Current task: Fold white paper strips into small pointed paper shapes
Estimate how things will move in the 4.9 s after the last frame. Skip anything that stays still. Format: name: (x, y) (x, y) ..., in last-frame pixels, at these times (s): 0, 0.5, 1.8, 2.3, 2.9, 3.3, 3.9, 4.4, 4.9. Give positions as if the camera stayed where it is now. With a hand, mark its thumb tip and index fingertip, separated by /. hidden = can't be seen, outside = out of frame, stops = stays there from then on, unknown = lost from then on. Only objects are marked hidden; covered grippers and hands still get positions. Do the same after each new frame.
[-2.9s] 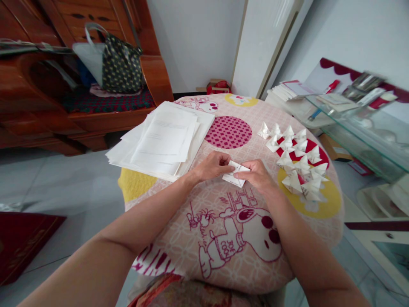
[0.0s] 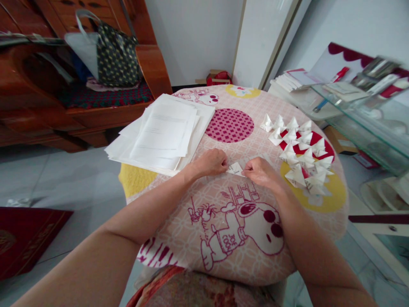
small folded white paper: (236, 169) (238, 169) (233, 169) (234, 167) (231, 168) (238, 169) (240, 161) (240, 153) (238, 152)
left hand: (223, 166)/(220, 170) (229, 170)/(238, 175) (228, 167)/(235, 171) (229, 168)/(235, 167) (225, 168)/(241, 163) (232, 171)/(233, 165) (243, 157)/(234, 162) (241, 147)/(233, 156) (236, 143)/(235, 155)
right hand: (245, 173)/(249, 178) (241, 172)/(248, 176) (234, 172)/(239, 174) (234, 173)/(239, 174) (234, 172)/(240, 175) (237, 165)/(243, 169) (239, 164)/(245, 171) (239, 160)/(240, 164) (239, 158)/(240, 165)

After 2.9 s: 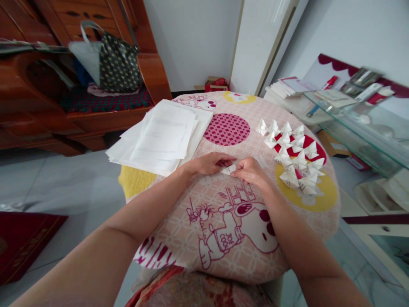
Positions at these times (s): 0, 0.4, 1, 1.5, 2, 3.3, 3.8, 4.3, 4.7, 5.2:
small folded white paper: (229, 170) (235, 171) (237, 163) (237, 156) (235, 155) (237, 158) (232, 162) stops
left hand: (223, 170)/(238, 165) (229, 173)/(231, 167) (240, 159)/(231, 164) (237, 150)/(230, 158) (233, 146)/(232, 157) (238, 149)/(242, 157) (236, 153)/(233, 161) (235, 158)/(225, 167) (235, 159)/(233, 166) (237, 159)/(232, 166)
right hand: (232, 174)/(237, 176) (235, 167)/(240, 171) (235, 165)/(241, 173) (236, 162)/(237, 166) (236, 160)/(237, 167) (242, 159)/(237, 160) (238, 162)/(234, 165) (234, 159)/(233, 165) (235, 160)/(237, 168) (237, 159)/(239, 166)

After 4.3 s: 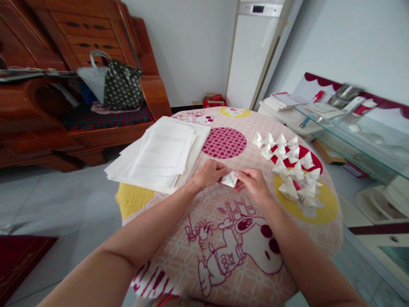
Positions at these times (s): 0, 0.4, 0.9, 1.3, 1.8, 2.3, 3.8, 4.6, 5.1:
left hand: (233, 171)/(224, 180) (234, 172)/(232, 180) (235, 172)/(231, 179) (236, 172)/(234, 177) (231, 169)/(229, 175) (234, 163)/(226, 172) (232, 175)/(224, 183) (225, 188)/(228, 188) (224, 181)/(226, 186)
right hand: (232, 172)/(232, 178) (233, 174)/(236, 181) (235, 172)/(238, 179) (235, 172)/(237, 179) (230, 180)/(233, 185) (230, 178)/(234, 187) (236, 178)/(239, 181) (236, 190)/(235, 189) (238, 184)/(238, 191)

